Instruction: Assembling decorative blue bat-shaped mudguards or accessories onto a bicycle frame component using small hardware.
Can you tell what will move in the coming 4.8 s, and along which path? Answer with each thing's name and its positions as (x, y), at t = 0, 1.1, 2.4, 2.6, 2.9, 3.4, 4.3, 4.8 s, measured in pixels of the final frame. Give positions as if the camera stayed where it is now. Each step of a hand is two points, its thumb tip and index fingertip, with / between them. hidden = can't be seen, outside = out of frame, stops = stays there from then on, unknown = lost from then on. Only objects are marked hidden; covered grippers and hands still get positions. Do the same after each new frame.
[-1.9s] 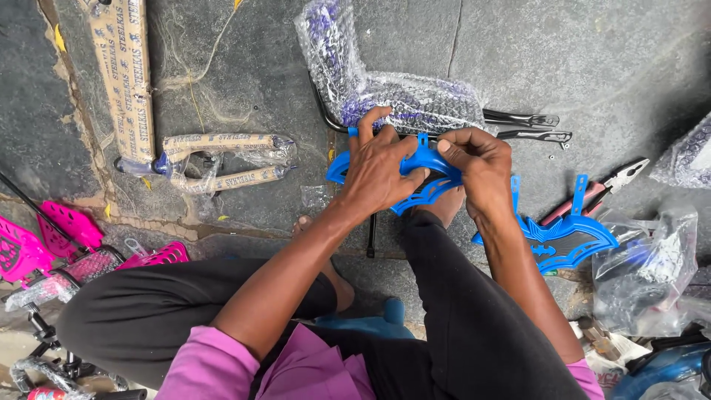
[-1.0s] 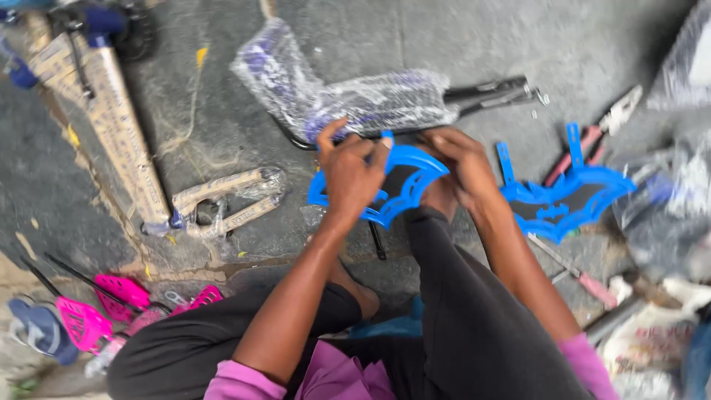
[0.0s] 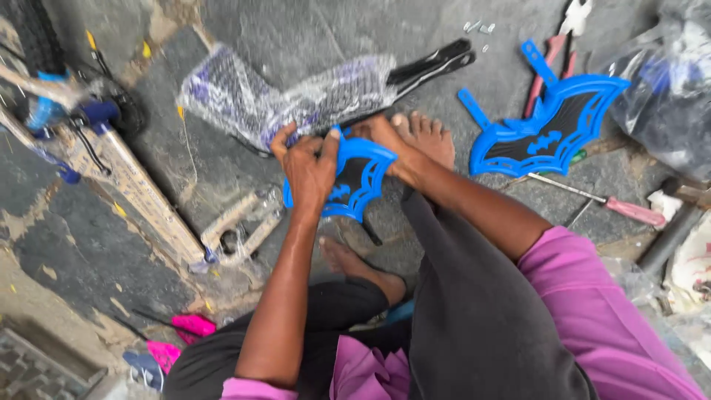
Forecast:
blue bat-shaped guard: (347, 178) (360, 184) (330, 180) (324, 181) (329, 179) (341, 183) stops
left hand: (336, 140)/(330, 160) (349, 154)/(342, 154) (340, 140)/(354, 144) (332, 141)/(344, 143) (331, 145)/(341, 160) stops
right hand: (361, 120)/(345, 130) (357, 149)/(350, 143) (359, 154)/(351, 142) (365, 159)/(365, 133) (497, 62)/(499, 49) (504, 86)/(511, 83) (505, 80)/(508, 77) (524, 33)/(533, 14)

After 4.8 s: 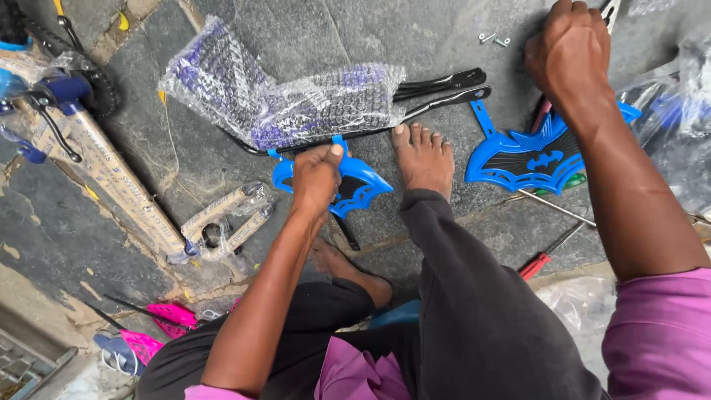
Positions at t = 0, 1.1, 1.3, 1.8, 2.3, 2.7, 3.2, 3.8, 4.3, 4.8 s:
blue bat-shaped guard: (342, 183) (358, 186) (358, 186) (359, 185) (360, 182) (359, 183) (359, 184) (357, 184) (359, 177) (354, 177)
right hand: (550, 41)/(562, 21) (364, 141)/(355, 145) (363, 141)/(354, 144) (363, 140)/(354, 144) (363, 142)/(356, 138) (362, 139)/(355, 142) (363, 139)/(355, 145) (354, 138)/(352, 150) (357, 133)/(351, 141) (350, 131)/(346, 137)

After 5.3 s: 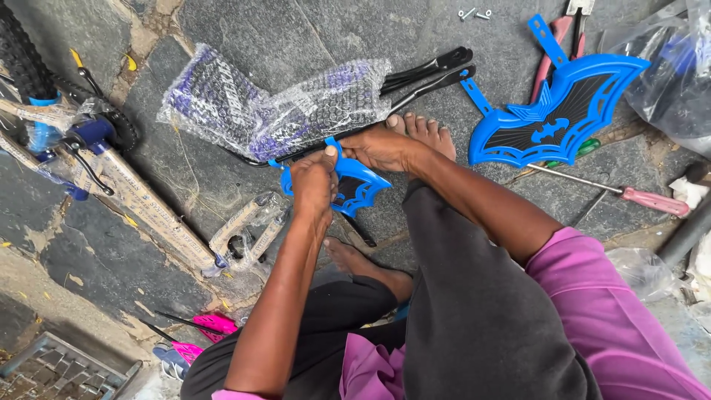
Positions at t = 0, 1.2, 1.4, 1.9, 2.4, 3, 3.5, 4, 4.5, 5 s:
blue bat-shaped guard: (342, 184) (340, 185) (341, 183) (287, 197) (280, 218) (246, 220) (253, 162) (333, 136) (274, 182) (302, 168)
bubble-wrapped carrier seat with black frame: (291, 113) (291, 113) (291, 113) (291, 113) (246, 90) (201, 129) (254, 74) (277, 64) (247, 107) (268, 112)
left hand: (332, 146)/(344, 157) (329, 147)/(340, 158) (328, 150)/(341, 160) (360, 160)/(345, 138) (277, 124)/(280, 98) outside/(1, 246) outside (306, 197)/(306, 192) (221, 156)/(182, 139) (249, 181)/(210, 181)
right hand: (338, 141)/(335, 149) (339, 143)/(346, 161) (344, 150)/(349, 149) (494, 52)/(490, 59) (453, 87)/(454, 85) (285, 202)/(297, 203) (308, 174)/(305, 198) (331, 148)/(336, 164) (278, 171)/(265, 142) (321, 117)/(309, 66)

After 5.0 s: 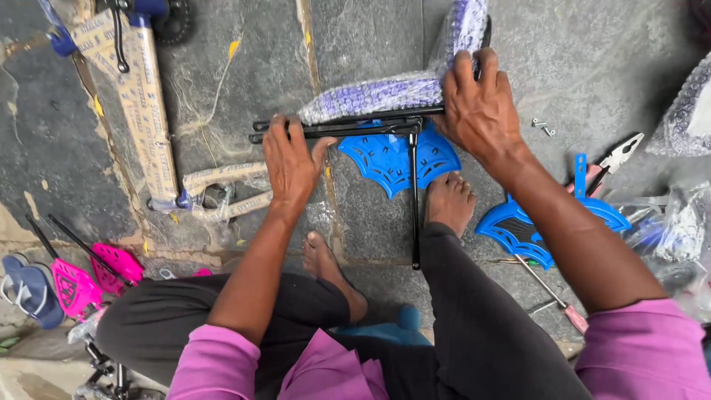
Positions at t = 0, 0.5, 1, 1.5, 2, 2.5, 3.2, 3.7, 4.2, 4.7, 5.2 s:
blue bat-shaped guard: (398, 156) (381, 167) stops
blue bat-shaped guard: (539, 231) (539, 231) (539, 231) (542, 213) (626, 169) (385, 158) (394, 90) (410, 99) (397, 102) (372, 94) (367, 98)
bubble-wrapped carrier seat with black frame: (394, 96) (369, 71) (387, 82) (376, 86) (367, 93) (367, 93) (376, 112) (392, 118) (392, 115) (390, 113) (378, 111)
left hand: (333, 142)/(296, 124) (340, 144)/(304, 107) (355, 114)/(351, 70) (342, 129)/(339, 75) (383, 168)/(376, 141) (309, 183)/(310, 161) (323, 141)/(312, 109) (346, 136)/(342, 121) (342, 127)/(341, 119) (338, 130)/(346, 126) (338, 126)/(336, 120)
right hand: (430, 123)/(451, 80) (420, 145)/(431, 133) (391, 155)/(394, 181) (568, 191)/(597, 177) (692, 189)/(710, 174) (469, 144)/(458, 89) (437, 88)/(441, 72) (441, 92)/(440, 76) (426, 97)/(419, 81) (431, 81)/(420, 77) (413, 83)/(411, 74)

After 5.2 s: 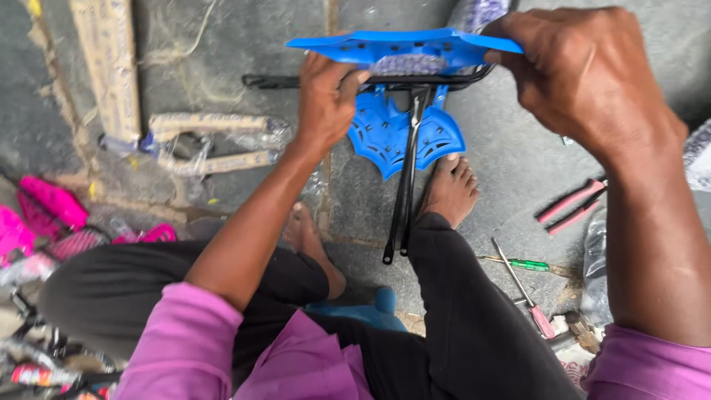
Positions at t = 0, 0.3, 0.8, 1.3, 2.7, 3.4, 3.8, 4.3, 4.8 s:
blue bat-shaped guard: (402, 49) (417, 55) (419, 40) (396, 69) (383, 46) (427, 136) (421, 142) (437, 148) (443, 147)
bubble-wrapped carrier seat with black frame: (413, 70) (425, 77) (427, 68) (392, 54) (379, 73) (435, 77) stops
small silver bolt: (584, 134) (584, 134) (584, 134) (584, 134) (584, 134) (584, 134) (584, 134) (521, 124) (456, 113)
left hand: (366, 77)/(365, 68) (374, 85)/(373, 63) (377, 90)/(375, 70) (382, 97)/(377, 88) (369, 84)/(363, 84) (364, 102)/(383, 95) (384, 89)/(382, 97) (395, 100)/(395, 103) (395, 109)/(398, 101)
right hand: (496, 52)/(498, 40) (515, 71)/(498, 57) (524, 67)/(511, 59) (446, 91)/(431, 50) (438, 57)/(430, 35) (445, 199)/(416, 142) (432, 191)/(407, 162) (603, 135)/(615, 132) (613, 115)/(633, 86)

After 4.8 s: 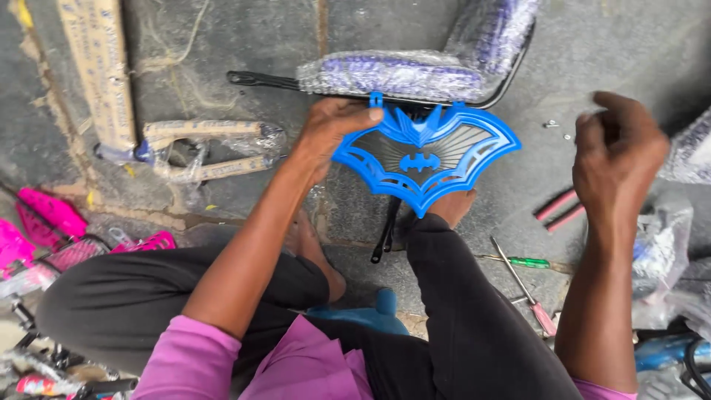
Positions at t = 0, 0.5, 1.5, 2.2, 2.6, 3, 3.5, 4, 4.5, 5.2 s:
blue bat-shaped guard: (422, 153) (416, 160) (408, 151) (412, 162) (424, 170) (424, 173) (427, 171) (427, 168) (401, 163) (412, 166)
small silver bolt: (423, 119) (369, 108) hidden hidden (390, 130) (390, 130) hidden hidden hidden hidden
left hand: (374, 116)/(376, 107) (373, 128)/(377, 108) (371, 116)/(377, 129) (369, 115)/(365, 126) (366, 97)/(376, 122) (376, 100)/(378, 124) (380, 130)/(379, 128) (372, 128)/(374, 126) (365, 114)/(366, 110) (375, 117)/(379, 113)
right hand: (582, 122)/(599, 95) (380, 105)/(375, 100) (388, 160)/(391, 123) (388, 164)/(403, 119) (385, 162)/(397, 129) (390, 164)/(396, 137) (394, 163)/(408, 135) (394, 161)/(402, 136) (568, 153)/(578, 144) (429, 152)/(423, 140)

